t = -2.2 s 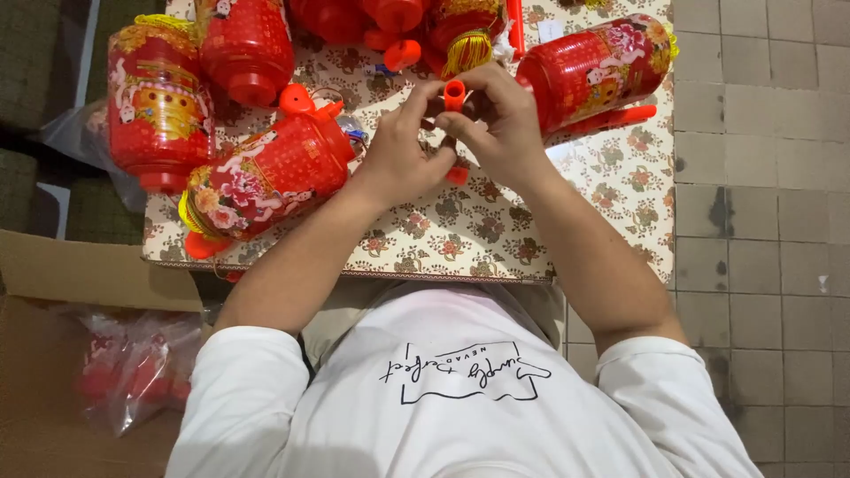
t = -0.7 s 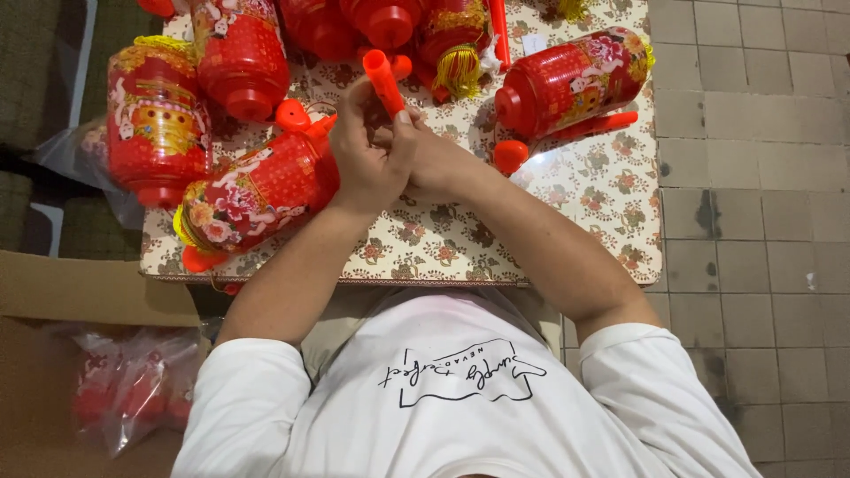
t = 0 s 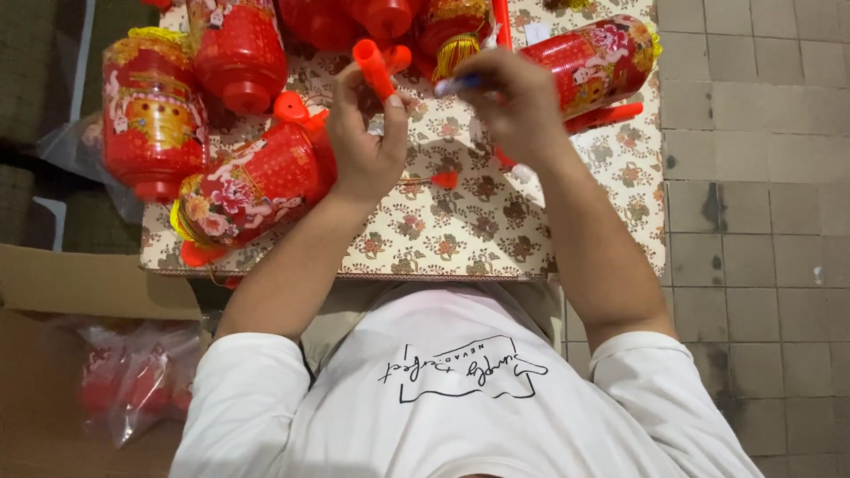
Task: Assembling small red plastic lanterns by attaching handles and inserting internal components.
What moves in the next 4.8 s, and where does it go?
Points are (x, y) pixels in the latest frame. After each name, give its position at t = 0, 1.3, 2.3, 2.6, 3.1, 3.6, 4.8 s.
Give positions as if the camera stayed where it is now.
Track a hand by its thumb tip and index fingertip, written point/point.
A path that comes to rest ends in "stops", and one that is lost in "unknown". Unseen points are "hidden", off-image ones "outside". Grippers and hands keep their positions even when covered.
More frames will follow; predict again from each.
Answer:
red plastic handle tube: (376, 73) (433, 110) (350, 84) (361, 89) (366, 91) (373, 89) (433, 117)
blue and white battery: (458, 84) (473, 77) (342, 57) (356, 65) (363, 68) (372, 64) (451, 101)
left hand: (395, 93)/(387, 70) (432, 130)/(440, 98) (375, 96)/(372, 74) (380, 101)/(374, 74) (382, 102)/(379, 75) (388, 102)/(383, 72) (436, 131)/(446, 105)
right hand: (461, 88)/(458, 72) (485, 75)/(478, 51) (410, 117)/(389, 94) (363, 125)/(372, 124) (386, 119)/(384, 120) (414, 127)/(405, 130) (475, 92)/(469, 47)

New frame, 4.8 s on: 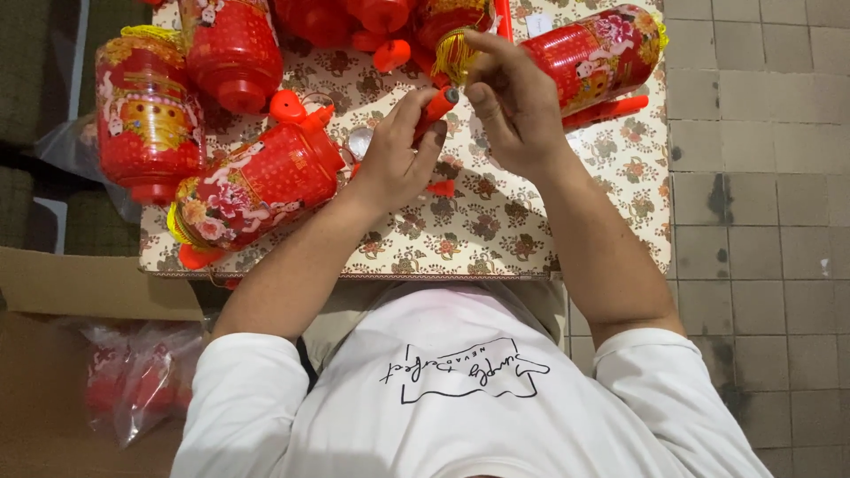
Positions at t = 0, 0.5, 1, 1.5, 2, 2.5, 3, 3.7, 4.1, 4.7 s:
red plastic handle tube: (432, 113) (402, 83) (448, 102) (506, 73) (469, 119) (481, 89) (467, 97) (443, 117) (452, 112) (453, 117)
blue and white battery: (450, 96) (407, 62) (460, 86) (530, 30) (454, 107) (472, 71) (458, 79) hidden hidden hidden
small red handle cap: (441, 187) (441, 187) (441, 187) (441, 190) (442, 133) (447, 107) (432, 109) (418, 104) stops
red plastic heart ornament on cord: hidden hidden hidden hidden hidden (384, 133) (369, 122) (358, 104) stops
left hand: (434, 128)/(445, 100) (411, 100)/(419, 85) (444, 131)/(433, 66) (452, 211)/(442, 180) (436, 149)/(452, 123) (461, 132)/(453, 174) (417, 96)/(444, 87) (411, 102)/(429, 91) (414, 98)/(426, 92) (423, 107)/(434, 100)
right hand: (474, 87)/(468, 40) (437, 118)/(423, 93) (437, 108)/(440, 78) (519, 56)/(503, 34) (446, 140)/(454, 132) (446, 105)/(461, 105) (432, 119)/(439, 106) (431, 138)/(420, 94) (438, 122)/(440, 103) (438, 127)/(444, 113)

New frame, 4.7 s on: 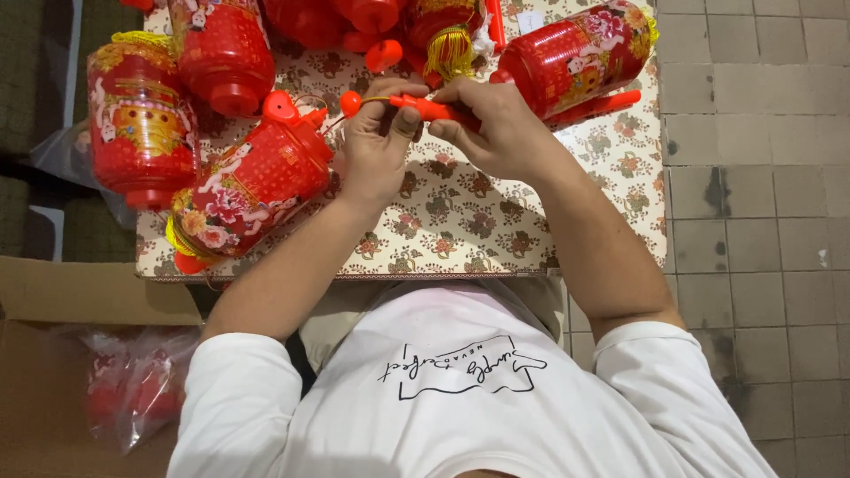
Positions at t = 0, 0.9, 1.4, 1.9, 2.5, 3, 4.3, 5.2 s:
red plastic handle tube: (445, 116) (447, 114) (434, 115) (428, 113) (430, 114) (431, 117) (457, 127) (479, 107)
red floral lantern with yellow tassel: (252, 187) (252, 187) (252, 187) (252, 187) (252, 187) (252, 187) (252, 187) (336, 142)
red plastic heart ornament on cord: (351, 104) (352, 104) (345, 104) (345, 102) (345, 101) (344, 103) (359, 107) (446, 48)
left hand: (414, 107)/(425, 99) (413, 106)/(427, 98) (399, 99)/(416, 92) (398, 93)/(417, 89) (401, 100)/(420, 90) (404, 105)/(423, 95) (413, 121)/(429, 105) (357, 225)/(321, 39)
right hand: (431, 127)/(437, 112) (440, 122)/(434, 114) (428, 137)/(440, 110) (420, 140)/(426, 111) (431, 119)/(422, 110) (426, 138)/(436, 110) (458, 111)/(444, 130) (481, 79)/(446, 71)

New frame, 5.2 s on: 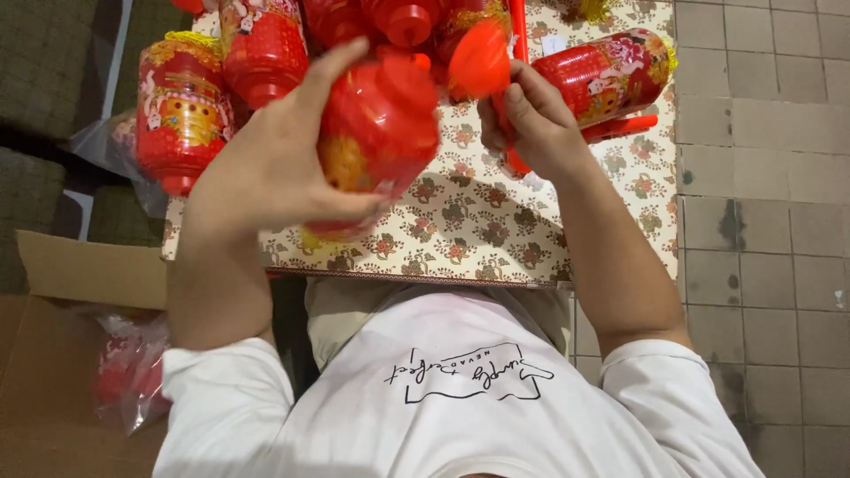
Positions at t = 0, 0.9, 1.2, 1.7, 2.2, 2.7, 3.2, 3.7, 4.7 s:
red plastic handle tube: (505, 117) (506, 87) (500, 102) (504, 91) stops
red floral lantern with yellow tassel: (369, 139) (424, 118) (419, 117) (425, 118) stops
red plastic heart ornament on cord: (479, 60) (465, 22) (460, 9) hidden hidden hidden hidden hidden hidden
left hand: (382, 218)/(368, 44) (406, 150)/(410, 38) (395, 131)/(404, 37) (405, 138)/(415, 38) stops
right hand: (509, 91)/(476, 82) (516, 92)/(486, 106) (511, 98)/(484, 98) (516, 97)/(480, 104) (516, 96)/(486, 111) (514, 95)/(477, 96) stops

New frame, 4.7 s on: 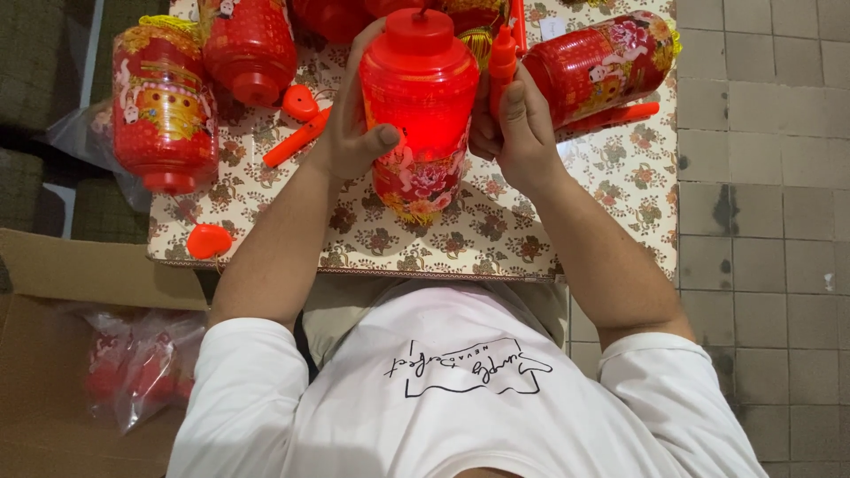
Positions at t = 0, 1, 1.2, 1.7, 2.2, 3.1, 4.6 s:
red plastic handle tube: (501, 82) (501, 84) (500, 90) (509, 118) (488, 149) (485, 154) (473, 139)
small red handle cap: (503, 46) (503, 49) (502, 51) (487, 111) (465, 149) (465, 156) (448, 139)
red floral lantern with yellow tassel: (418, 116) (419, 116) (418, 116) (330, 203) (279, 171) stops
left hand: (393, 134)/(404, 23) (391, 134)/(402, 23) (395, 134)/(400, 23) (355, 237)/(370, 133) (417, 213)/(453, 128) (474, 173)/(469, 145) (450, 147)/(442, 126)
right hand: (511, 89)/(472, 92) (513, 91)/(465, 79) (509, 89)/(479, 100) (508, 125)/(495, 144) (478, 155)/(475, 158) (478, 152)/(492, 175) (456, 128)/(478, 170)

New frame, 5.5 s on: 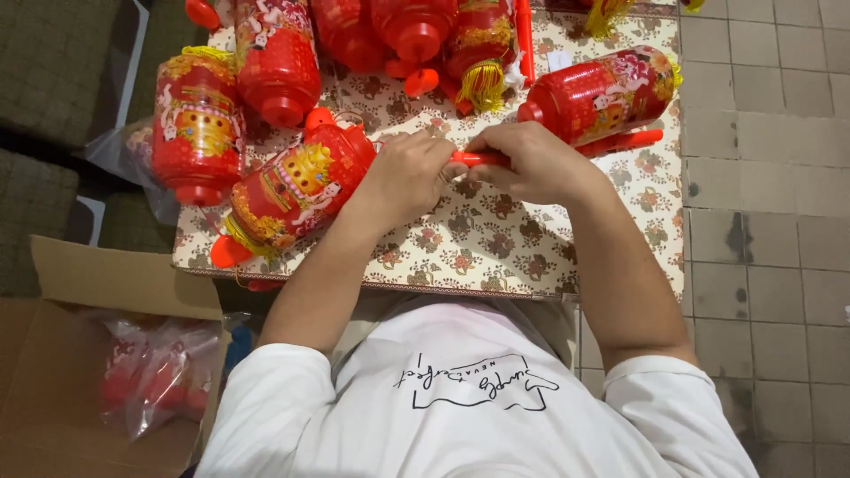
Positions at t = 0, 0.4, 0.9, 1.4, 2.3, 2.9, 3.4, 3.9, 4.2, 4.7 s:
red plastic handle tube: (486, 159) (482, 157) (491, 188) (484, 190) (487, 190) (488, 191) (475, 191) (489, 181) (491, 176) (489, 165)
small red handle cap: (460, 158) (456, 155) (462, 183) (459, 185) (452, 187) (451, 190) (450, 190) (440, 186) (474, 195) (474, 195)
left hand: (462, 170)/(447, 161) (463, 160)/(442, 164) (474, 194)/(465, 181) (472, 196)/(473, 186) (462, 192)/(451, 193) (462, 194)/(449, 197) (461, 191)/(447, 193) (454, 182)/(446, 186) (456, 167)/(457, 157) (450, 153)/(468, 169)
right hand: (471, 171)/(469, 158) (472, 168)/(470, 150) (485, 203)/(483, 183) (482, 191)/(488, 214) (468, 205)/(480, 195) (476, 207)/(482, 190) (464, 188)/(481, 206) (473, 201)/(478, 181) (483, 189)/(480, 174) (475, 180)/(467, 144)

